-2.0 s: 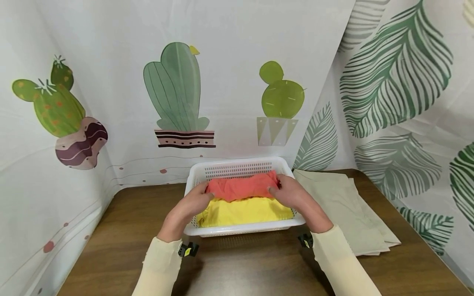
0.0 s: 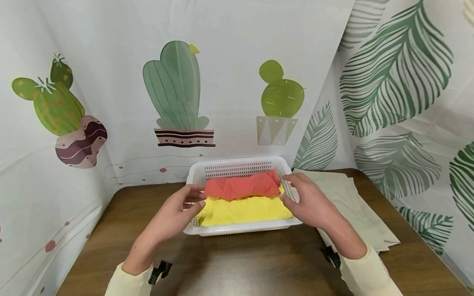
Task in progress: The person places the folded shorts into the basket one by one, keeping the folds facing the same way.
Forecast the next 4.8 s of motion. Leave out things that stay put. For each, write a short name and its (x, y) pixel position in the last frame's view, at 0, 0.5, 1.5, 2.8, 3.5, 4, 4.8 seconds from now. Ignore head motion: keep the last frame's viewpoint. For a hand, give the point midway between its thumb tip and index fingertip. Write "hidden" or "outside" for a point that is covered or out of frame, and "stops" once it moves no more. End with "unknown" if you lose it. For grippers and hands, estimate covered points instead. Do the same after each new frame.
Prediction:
left hand: (207, 196) (203, 208) (203, 226) (203, 231) stops
right hand: (285, 188) (293, 187) (319, 181) (324, 194) (323, 201) (323, 199) (326, 201)

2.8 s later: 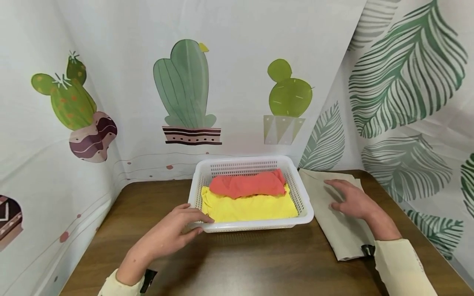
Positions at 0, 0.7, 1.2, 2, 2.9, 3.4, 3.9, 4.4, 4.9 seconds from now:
right hand: (330, 194) (329, 202) (329, 200) (332, 202) (335, 202) (333, 202) (335, 204) (335, 207) (336, 209)

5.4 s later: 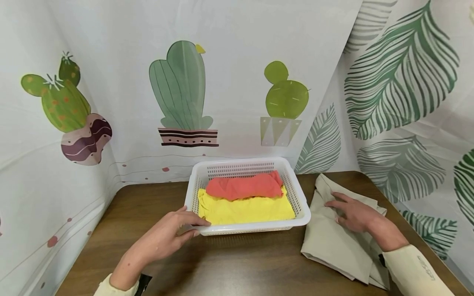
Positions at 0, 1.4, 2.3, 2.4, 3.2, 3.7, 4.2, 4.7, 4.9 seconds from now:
folded khaki shorts: (345, 231) (337, 245) (326, 255) (325, 256) (317, 261) (312, 263) (305, 264) (298, 265) (296, 265)
right hand: (334, 213) (334, 229) (331, 242) (331, 243) (327, 251) (321, 257) (311, 259) (302, 258) (299, 259)

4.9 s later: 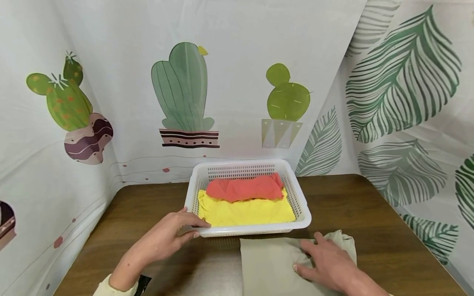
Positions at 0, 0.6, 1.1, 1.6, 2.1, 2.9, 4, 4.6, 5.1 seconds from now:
folded khaki shorts: (295, 267) (286, 268) (278, 269) (273, 269) (265, 269) (259, 270) stops
right hand: (299, 262) (288, 261) (281, 265) (276, 266) (269, 268) (261, 268) (262, 265) (269, 265) (276, 263)

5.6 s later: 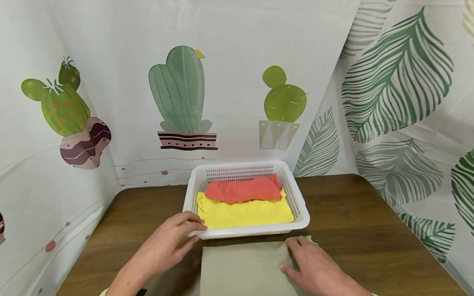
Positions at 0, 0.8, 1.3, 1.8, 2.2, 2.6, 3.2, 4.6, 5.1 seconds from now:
left hand: (203, 235) (191, 248) (195, 258) (197, 265) (201, 265) (201, 263) (203, 264) (214, 273) (216, 274)
right hand: (286, 260) (305, 253) (311, 250) (318, 251) (317, 254) (315, 255) (311, 254) (297, 258) (298, 259)

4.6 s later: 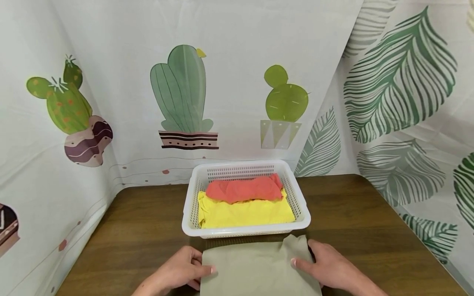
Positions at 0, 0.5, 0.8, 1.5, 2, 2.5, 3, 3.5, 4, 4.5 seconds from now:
left hand: (215, 272) (216, 273) (217, 271) (219, 274) (220, 277) (218, 279) (217, 281) stops

